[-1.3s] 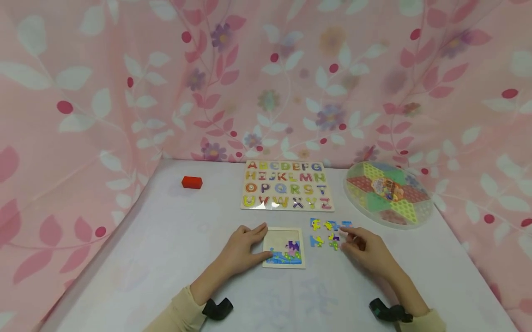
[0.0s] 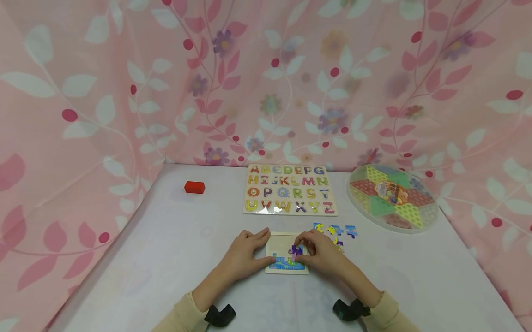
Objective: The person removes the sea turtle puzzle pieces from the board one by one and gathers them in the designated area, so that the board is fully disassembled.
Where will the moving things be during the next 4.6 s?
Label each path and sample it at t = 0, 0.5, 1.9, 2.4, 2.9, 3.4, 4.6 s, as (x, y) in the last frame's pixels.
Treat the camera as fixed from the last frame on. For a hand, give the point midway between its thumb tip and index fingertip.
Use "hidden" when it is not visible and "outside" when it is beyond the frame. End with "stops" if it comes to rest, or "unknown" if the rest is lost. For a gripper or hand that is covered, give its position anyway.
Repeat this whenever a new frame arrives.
purple puzzle piece: (297, 250) (296, 251) (308, 240) (360, 245) (356, 248) stops
right hand: (293, 254) (294, 253) (308, 244) (359, 247) (357, 251) (350, 244) (268, 262)

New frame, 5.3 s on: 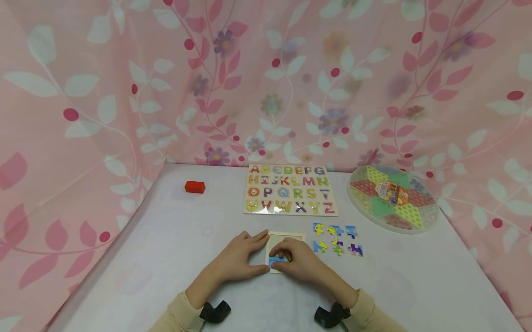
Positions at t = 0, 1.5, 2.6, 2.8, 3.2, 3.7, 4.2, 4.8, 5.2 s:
blue corner puzzle piece: (274, 262) (274, 262) (274, 262) (274, 262) (274, 262) (274, 262) (275, 262) (274, 260) (286, 246)
right hand: (268, 263) (269, 264) (272, 262) (273, 264) (274, 261) (275, 261) (273, 264) (272, 261) (287, 250)

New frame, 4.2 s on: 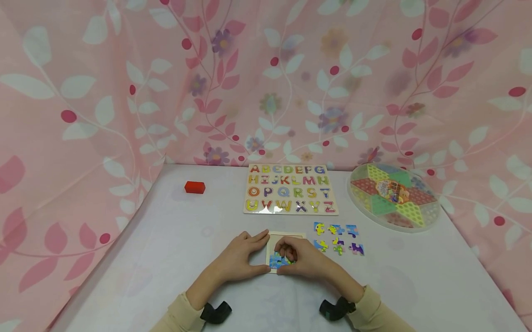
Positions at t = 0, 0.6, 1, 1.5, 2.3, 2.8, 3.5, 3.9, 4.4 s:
blue corner puzzle piece: (275, 262) (275, 260) (287, 246) (330, 254) (323, 265) stops
right hand: (274, 264) (273, 262) (288, 250) (331, 260) (323, 270) (326, 259) (279, 263) stops

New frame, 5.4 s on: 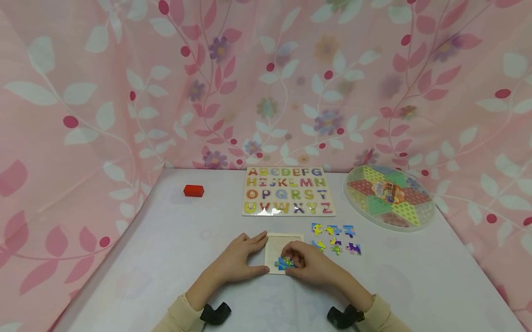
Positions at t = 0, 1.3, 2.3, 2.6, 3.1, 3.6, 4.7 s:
blue and green edge puzzle piece: (284, 264) (288, 252) (341, 263) stops
right hand: (281, 267) (287, 255) (340, 265) (339, 264) (341, 263) (333, 253) (289, 270)

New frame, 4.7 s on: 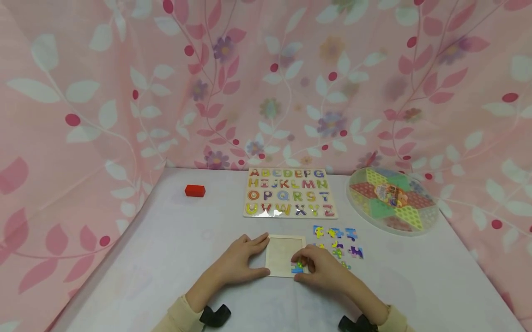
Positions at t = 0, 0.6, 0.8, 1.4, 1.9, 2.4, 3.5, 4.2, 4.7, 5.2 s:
pink, green and blue corner puzzle piece: (298, 267) (298, 266) (297, 265) (297, 265) (295, 264) (293, 265) (295, 264) (348, 240) (365, 268) (362, 267)
right hand: (291, 273) (290, 272) (290, 271) (291, 268) (292, 267) (289, 271) (291, 265) (346, 241) (365, 267) (363, 265)

